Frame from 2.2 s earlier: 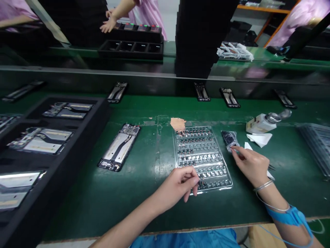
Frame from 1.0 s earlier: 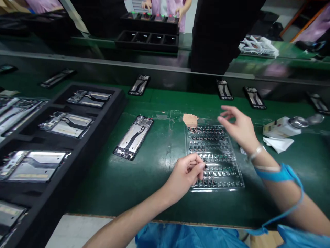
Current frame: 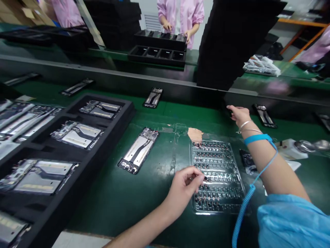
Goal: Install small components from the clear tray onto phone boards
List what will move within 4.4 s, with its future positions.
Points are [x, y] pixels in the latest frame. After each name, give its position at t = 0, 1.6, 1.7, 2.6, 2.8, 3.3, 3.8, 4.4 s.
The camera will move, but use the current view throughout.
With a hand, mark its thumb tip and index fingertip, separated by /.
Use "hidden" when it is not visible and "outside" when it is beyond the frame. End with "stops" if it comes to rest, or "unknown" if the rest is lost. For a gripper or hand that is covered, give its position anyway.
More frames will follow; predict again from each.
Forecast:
phone assembly with black flex cable: [227, 110] outside [242, 247] [215, 241] [229, 241] [233, 246] [230, 228] [240, 228]
left hand: [205, 175]/[204, 184] [207, 195]/[217, 197] [208, 199]/[216, 201] [222, 202]/[217, 187] [224, 209]/[218, 195] [221, 198]/[215, 200] [226, 211]/[215, 176] [204, 195]/[233, 204]
right hand: [228, 104]/[229, 104] [224, 199]/[222, 202] [223, 198]/[223, 201] unknown

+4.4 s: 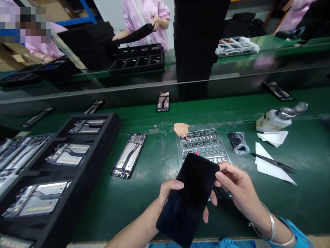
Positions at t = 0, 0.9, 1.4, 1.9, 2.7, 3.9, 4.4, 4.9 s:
phone assembly with black flex cable: [189, 198] [179, 152] [208, 98] [220, 101] stops
tiny black camera module: hidden hidden hidden hidden [198, 170] [199, 174] [198, 173] [198, 177]
left hand: [182, 181]/[215, 184] [185, 170]/[164, 140] [200, 183]/[204, 164] [196, 177]/[203, 168] [195, 173]/[196, 182] [196, 177]/[198, 184] [196, 176]/[198, 183] [198, 175]/[196, 183]
right hand: [215, 173]/[216, 179] [209, 168]/[206, 154] [218, 98]/[217, 97] [218, 142]/[219, 146] [201, 169]/[203, 173] [232, 162]/[233, 163] [241, 152]/[244, 151] [234, 158]/[235, 155]

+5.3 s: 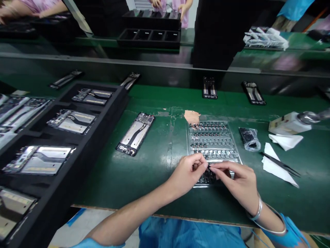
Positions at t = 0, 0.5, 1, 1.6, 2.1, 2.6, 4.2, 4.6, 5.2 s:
phone assembly with black flex cable: [209, 87] [209, 87] [215, 85] [218, 81] [201, 155] [234, 205] [204, 181] [211, 200] [222, 191]
tiny black camera module: [209, 166] [207, 162] [204, 160] [199, 154] [195, 150] [207, 163] hidden hidden hidden
left hand: [210, 164]/[205, 172] [206, 161]/[204, 169] [205, 158]/[204, 166] [200, 151]/[198, 159] [198, 148]/[196, 154] [205, 161]/[206, 166] [222, 186]/[214, 166] [219, 175]/[212, 172] [211, 169]/[209, 150]
right hand: [213, 168]/[211, 169] [219, 164]/[214, 154] [212, 98]/[224, 90] [219, 88]/[227, 85] [218, 172]/[222, 144] [226, 164]/[219, 156] unknown

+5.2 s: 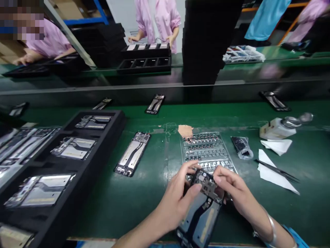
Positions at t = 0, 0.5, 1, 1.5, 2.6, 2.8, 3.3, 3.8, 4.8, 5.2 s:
phone assembly with black flex cable: [201, 208] [206, 200] [210, 197] [214, 204] [194, 130] [204, 105] [220, 109] stops
tiny black camera module: hidden hidden hidden hidden hidden hidden hidden [205, 176] [200, 177] [208, 184]
left hand: [202, 185]/[200, 165] [199, 197]/[220, 183] [189, 178]/[227, 199] [196, 183]/[236, 208] [183, 163]/[177, 144] [190, 166]/[189, 150] [193, 168]/[194, 156] [204, 181]/[202, 179] [197, 174]/[198, 185] [205, 186]/[205, 196]
right hand: [214, 177]/[217, 186] [222, 176]/[216, 168] [221, 178]/[221, 184] [227, 172]/[231, 191] [212, 134]/[209, 131] [212, 104]/[211, 105] [209, 171]/[210, 173] [209, 175]/[209, 180] [220, 173]/[222, 177] [225, 175]/[225, 177]

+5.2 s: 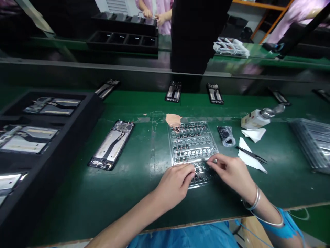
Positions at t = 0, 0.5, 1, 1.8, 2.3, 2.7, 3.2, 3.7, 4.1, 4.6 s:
phone assembly with black flex cable: [174, 91] [174, 91] [174, 91] [174, 91] [186, 90] [188, 87] [172, 152] [203, 192] [199, 193] [198, 203]
tiny black camera module: [195, 170] [194, 172] [194, 171] [194, 172] [186, 162] [183, 158] [178, 153] [192, 169] [183, 160] hidden
left hand: [193, 172]/[193, 181] [191, 171]/[191, 180] [194, 171]/[193, 180] [195, 170]/[193, 178] [187, 159]/[186, 167] [184, 154]/[183, 162] [177, 151]/[177, 158] [191, 167]/[191, 174] [181, 159]/[184, 164] [182, 167]/[190, 167]
right hand: [211, 161]/[211, 163] [229, 145]/[229, 144] [212, 165]/[212, 166] [203, 148]/[203, 143] [182, 99]/[194, 94] [186, 96]/[195, 90] [195, 167]/[195, 146] [207, 163]/[203, 164] [206, 167]/[202, 167] [199, 173]/[197, 176]

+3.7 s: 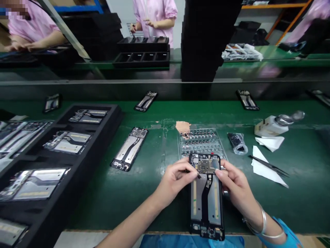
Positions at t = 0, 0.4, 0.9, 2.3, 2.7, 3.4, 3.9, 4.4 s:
phone assembly with black flex cable: [206, 196] [203, 198] [201, 206] [201, 212] [198, 201] [194, 194] [198, 200] [188, 185]
tiny black camera module: [199, 176] [190, 166] hidden hidden hidden hidden hidden hidden
left hand: [198, 174]/[198, 180] [188, 165]/[191, 170] [189, 173]/[196, 173] [204, 180]/[201, 183] [210, 192]/[200, 164] [186, 177]/[222, 191] [195, 185]/[228, 200] [185, 164]/[195, 157]
right hand: [215, 171]/[211, 171] [213, 175]/[209, 175] [206, 180]/[204, 183] [206, 179]/[210, 185] [210, 170]/[214, 177] [217, 172]/[217, 177] [221, 166]/[225, 185] [206, 192]/[203, 165]

